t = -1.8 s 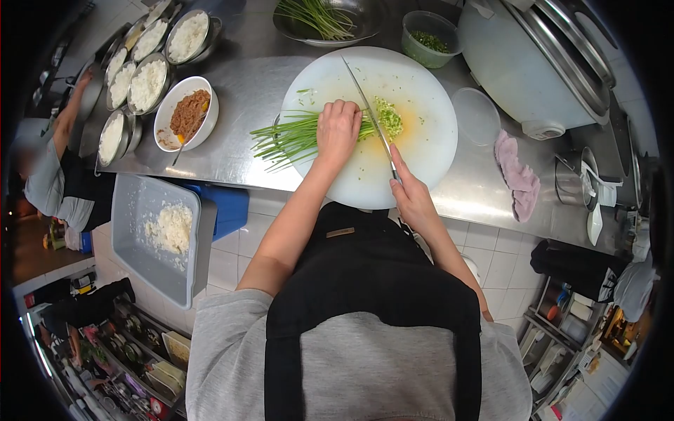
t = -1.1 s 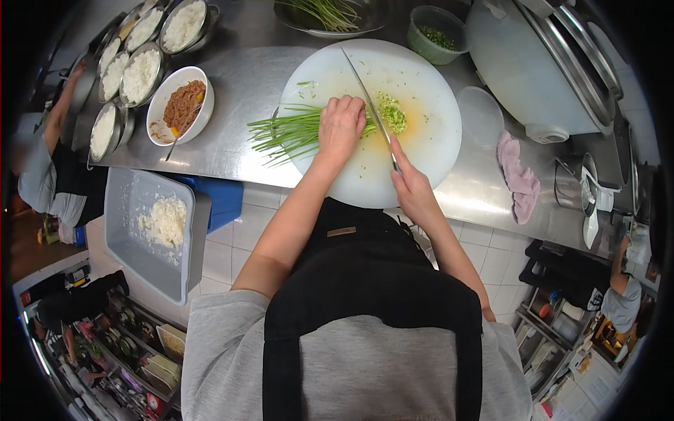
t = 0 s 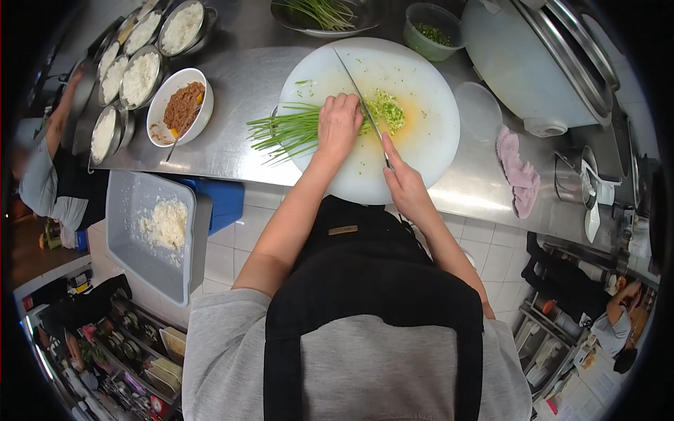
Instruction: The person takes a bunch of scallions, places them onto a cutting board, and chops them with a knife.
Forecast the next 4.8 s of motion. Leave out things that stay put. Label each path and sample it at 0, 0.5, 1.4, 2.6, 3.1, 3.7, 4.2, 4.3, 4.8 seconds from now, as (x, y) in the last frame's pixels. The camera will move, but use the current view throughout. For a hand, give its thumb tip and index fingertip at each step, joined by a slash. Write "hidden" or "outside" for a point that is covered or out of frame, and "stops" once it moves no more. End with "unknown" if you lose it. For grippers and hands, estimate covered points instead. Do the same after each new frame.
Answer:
kitchen knife with black handle: (368, 109) (370, 121) (382, 122) (381, 118) (377, 117) (373, 104) (372, 114) (370, 111) (367, 103)
left hand: (358, 107)/(357, 103) (356, 108)/(354, 104) (355, 97)/(353, 93) (367, 114)/(360, 90) (358, 101)/(356, 99) stops
right hand: (386, 167)/(388, 128) (387, 181)/(391, 143) (397, 161)/(397, 129) (395, 173)/(398, 137) (396, 179)/(398, 141) (396, 164)/(395, 127) (395, 174)/(395, 135) (391, 169)/(391, 131) (390, 162)/(389, 123)

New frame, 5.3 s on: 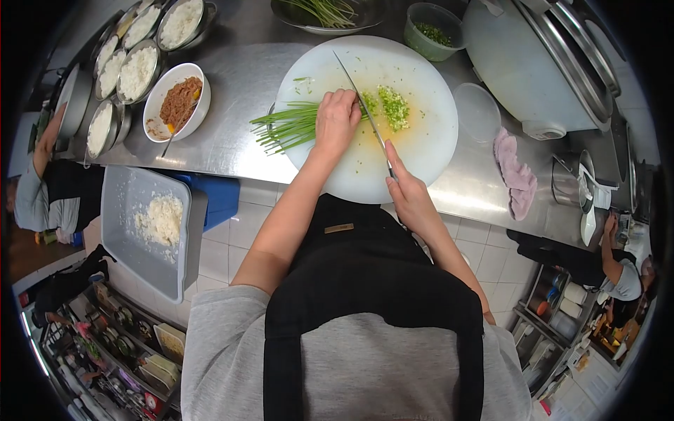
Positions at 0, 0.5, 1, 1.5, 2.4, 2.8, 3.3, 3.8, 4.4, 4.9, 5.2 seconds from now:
kitchen knife with black handle: (369, 115) (362, 105) (365, 104) (387, 116) (382, 116) (382, 116) (377, 109) (379, 107) (373, 105) (375, 105) (369, 104)
bunch of green scallions: (305, 123) (305, 124) (304, 122) (306, 124) (315, 122) stops
right hand: (388, 173)/(389, 134) (382, 162)/(382, 124) (384, 163)/(385, 125) (396, 167)/(399, 132) (398, 178)/(402, 140) (398, 178)/(402, 141) (396, 167)/(398, 129) (396, 169)/(398, 131) (391, 163)/(393, 124) (393, 165)/(395, 125) (387, 159)/(388, 123)

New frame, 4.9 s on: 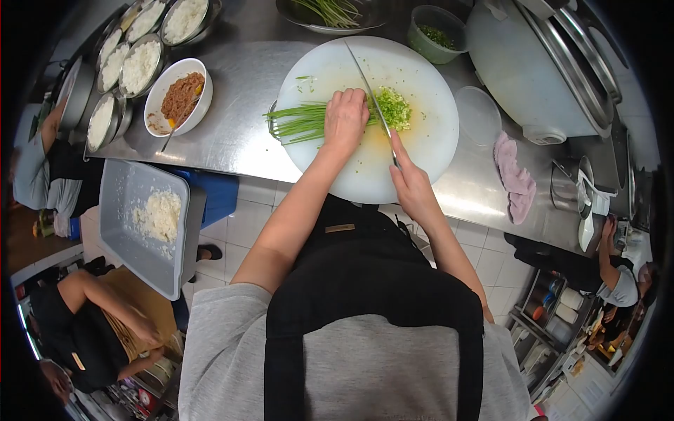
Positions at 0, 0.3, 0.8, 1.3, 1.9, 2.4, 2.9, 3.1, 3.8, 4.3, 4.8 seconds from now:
kitchen knife with black handle: (377, 105) (371, 104) (379, 110) (375, 116) (371, 114) (366, 103) (385, 115) (389, 114) (390, 122) (390, 120) (388, 117)
left hand: (364, 100)/(362, 96) (363, 102)/(361, 98) (360, 89)/(360, 87) (361, 104)/(359, 100) (359, 104)/(359, 99) (360, 104)/(358, 100) (360, 104)/(360, 101) (360, 103)/(361, 101) (364, 103)/(362, 102) (373, 111)/(367, 111) (373, 113)/(369, 112)
right hand: (393, 166)/(396, 126) (388, 160)/(389, 124) (393, 167)/(395, 131) (391, 178)/(396, 140) (386, 174)/(391, 134) (381, 154)/(383, 119) (396, 158)/(399, 123) (396, 159)/(403, 122) (395, 166)/(403, 127) stops

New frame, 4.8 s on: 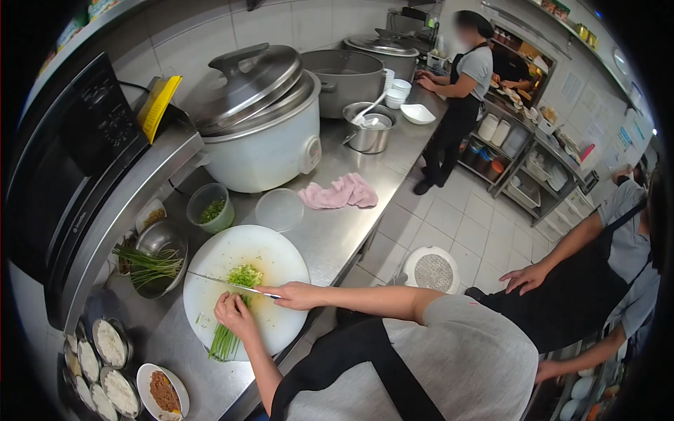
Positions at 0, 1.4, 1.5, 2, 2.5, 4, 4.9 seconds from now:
left hand: (237, 294)/(236, 296) (241, 295)/(232, 294) (242, 296)/(233, 295) (245, 298)/(236, 296) (246, 300)/(242, 299) (228, 313)/(215, 309) (236, 309)/(221, 295)

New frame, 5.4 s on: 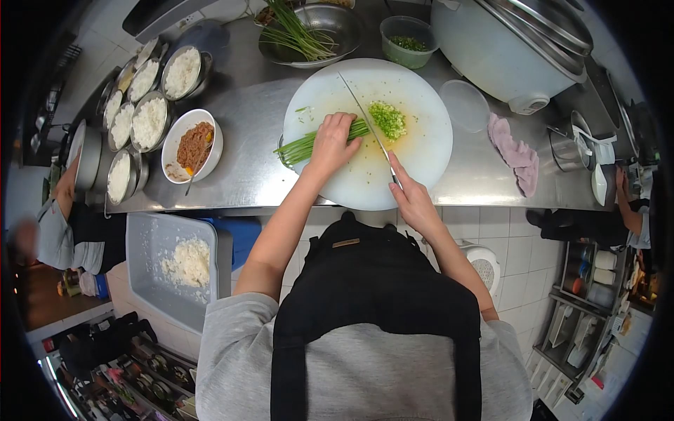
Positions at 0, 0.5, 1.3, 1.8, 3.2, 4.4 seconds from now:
left hand: (359, 135)/(354, 113) (357, 120)/(354, 118) (355, 124)/(355, 119) unknown

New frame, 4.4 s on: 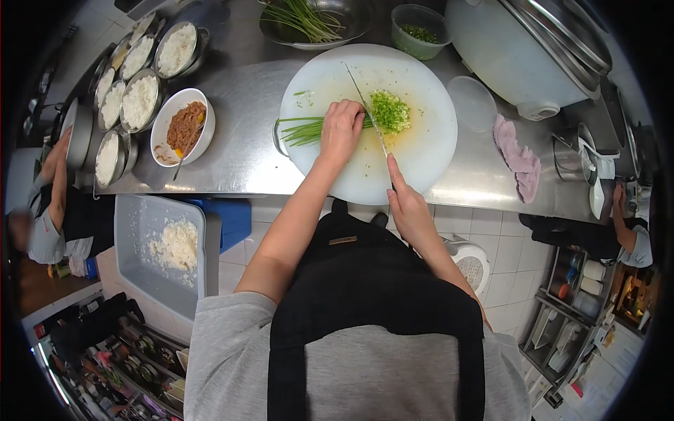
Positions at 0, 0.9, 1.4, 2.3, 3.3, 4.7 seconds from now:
kitchen knife with black handle: (375, 125) (366, 114) (379, 123) (381, 113) (380, 124) (390, 134)
left hand: (360, 112)/(359, 109) (359, 114)/(357, 110) (357, 116)/(355, 112) (370, 122)/(367, 108) (343, 109)/(325, 88) (369, 130)/(358, 107)
right hand: (390, 187)/(390, 152) (391, 172)/(386, 139) (393, 163)/(394, 131) (395, 159)/(400, 126) (394, 167)/(396, 135) (399, 190)/(407, 156)

